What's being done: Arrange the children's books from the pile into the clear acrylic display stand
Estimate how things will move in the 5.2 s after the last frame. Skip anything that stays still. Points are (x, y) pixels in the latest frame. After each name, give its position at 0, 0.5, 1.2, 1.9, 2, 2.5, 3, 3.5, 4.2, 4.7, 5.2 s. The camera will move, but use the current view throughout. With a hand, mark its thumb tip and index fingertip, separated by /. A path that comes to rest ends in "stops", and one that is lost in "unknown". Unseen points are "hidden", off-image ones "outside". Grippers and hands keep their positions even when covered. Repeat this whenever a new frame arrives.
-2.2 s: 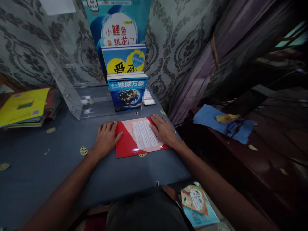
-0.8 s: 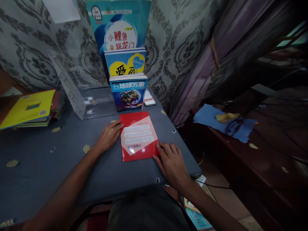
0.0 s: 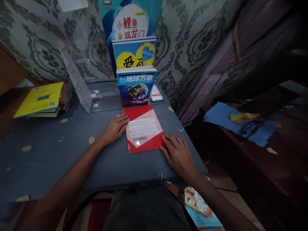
red children's picture book: (143, 128) (143, 128) (143, 128) (143, 127) (142, 127) (144, 128) (143, 127) (145, 130) (145, 130) (148, 139) (151, 151)
left hand: (127, 125)/(131, 120) (129, 144)/(138, 139) (136, 127)/(139, 120) (144, 151)/(154, 149) (144, 151)/(154, 149) (145, 150)/(154, 148) (145, 150)/(154, 148) (147, 154)/(155, 152) (143, 146)/(147, 137) (141, 145)/(146, 136) (141, 144)/(146, 137)
right hand: (161, 145)/(159, 136) (161, 146)/(159, 136) (161, 146)/(160, 137) (163, 144)/(159, 136) (161, 141)/(155, 136) (144, 117)/(140, 112) (145, 121)/(145, 112) (151, 133)/(148, 122) (156, 152)/(151, 138) (156, 176)/(152, 155) (163, 180)/(153, 172)

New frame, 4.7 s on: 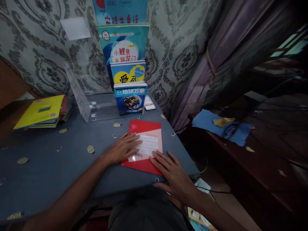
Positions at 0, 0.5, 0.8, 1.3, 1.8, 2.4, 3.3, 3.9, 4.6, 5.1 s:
red children's picture book: (144, 145) (147, 156) (141, 156) (149, 132) (143, 140) stops
left hand: (138, 151)/(142, 142) (138, 149)/(142, 143) (130, 137)/(140, 143) (128, 137)/(133, 130) (130, 137)/(128, 128) (123, 130)/(125, 125) stops
right hand: (153, 181)/(148, 160) (160, 183)/(150, 175) (160, 173)/(154, 175) (164, 103)/(158, 109) (146, 115)/(148, 122) (144, 117)/(146, 121) (140, 126)/(135, 122) (148, 125)/(142, 124) (136, 143)/(130, 137) (150, 130)/(145, 129)

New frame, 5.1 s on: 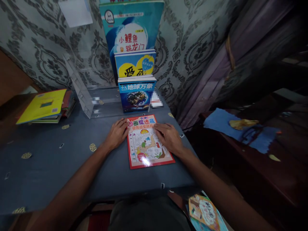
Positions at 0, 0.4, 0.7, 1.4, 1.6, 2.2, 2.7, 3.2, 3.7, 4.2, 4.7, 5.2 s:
red children's picture book: (147, 140) (147, 140) (147, 141) (146, 141) (146, 141) (146, 141) (146, 141) (146, 141) (146, 142) (132, 145) (132, 145) (136, 141)
left hand: (128, 128)/(131, 123) (131, 135)/(134, 134) (132, 135)/(135, 134) (132, 135)/(135, 134) (132, 135)/(135, 135) (132, 135)/(135, 134) (132, 135)/(135, 134) (132, 135)/(135, 134) (132, 134)/(135, 130) (127, 130)/(131, 129) (148, 139)/(146, 128) (140, 133)/(144, 127)
right hand: (155, 130)/(151, 129) (155, 130)/(150, 129) (156, 131)/(150, 130) (172, 162)/(165, 158) (175, 169)/(165, 163) (135, 194)/(126, 177) (171, 178)/(162, 165) (147, 136)/(141, 127) (151, 120)/(148, 115) (154, 120)/(148, 117) (152, 123)/(151, 121) (153, 122)/(151, 119)

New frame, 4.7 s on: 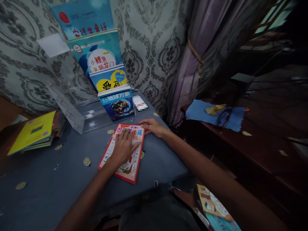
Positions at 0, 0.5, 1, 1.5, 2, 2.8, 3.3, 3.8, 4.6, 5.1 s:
red children's picture book: (124, 151) (128, 147) (128, 148) (125, 147) (126, 148) (121, 152) (115, 149) (115, 149) (116, 149) (132, 153)
left hand: (137, 142)/(134, 132) (129, 138)/(133, 132) (130, 139)/(133, 133) (130, 140)/(133, 133) (130, 140)/(133, 133) (127, 142)/(131, 139) (126, 144)/(129, 139) (127, 145)/(129, 138) (121, 137)/(119, 131) (118, 139)/(115, 136)
right hand: (139, 127)/(138, 125) (141, 125)/(139, 123) (138, 178)/(125, 171) (129, 173)/(127, 174) (128, 172)/(129, 175) (108, 182)/(108, 184) (134, 166)/(126, 160) (140, 152)/(135, 152) (139, 158)/(136, 156) (143, 134)/(140, 135)

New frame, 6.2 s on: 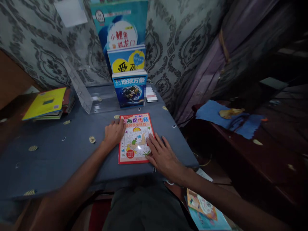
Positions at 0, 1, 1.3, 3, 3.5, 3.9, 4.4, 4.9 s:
red children's picture book: (137, 137) (138, 137) (137, 137) (122, 137) (119, 120) (115, 122) (112, 122) (96, 108)
left hand: (125, 125)/(123, 123) (123, 120)/(121, 116) (123, 119)/(120, 115) (110, 113)/(115, 112) (105, 113)/(100, 103) (100, 124)/(97, 118) (93, 123)/(92, 117) (74, 109)/(73, 109)
right hand: (147, 156)/(144, 141) (136, 118)/(138, 111) (138, 115)/(139, 107) (131, 125)/(126, 126) (133, 114)/(127, 113) (131, 120)/(125, 118) (130, 114)/(123, 114) (115, 100)/(115, 106)

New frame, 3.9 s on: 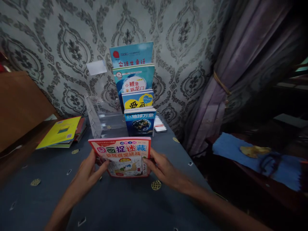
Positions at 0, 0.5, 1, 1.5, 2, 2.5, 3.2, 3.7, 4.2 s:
red children's picture book: (125, 160) (123, 162) (108, 146) (87, 117) (74, 63) (85, 70) (91, 74) (96, 80) hidden
left hand: (109, 161)/(106, 153) (103, 161)/(103, 153) (87, 146)/(86, 145) (61, 126)/(63, 117) (44, 67)/(54, 69) (62, 65)/(67, 68) (69, 67)/(74, 71) (82, 73)/(80, 76) unknown
right hand: (143, 159)/(135, 156) (142, 155)/(134, 153) (127, 139)/(126, 144) (115, 114)/(105, 111) (97, 55)/(95, 59) (100, 61)/(98, 64) (100, 60)/(99, 60) (109, 63)/(105, 57) (125, 63)/(122, 59)

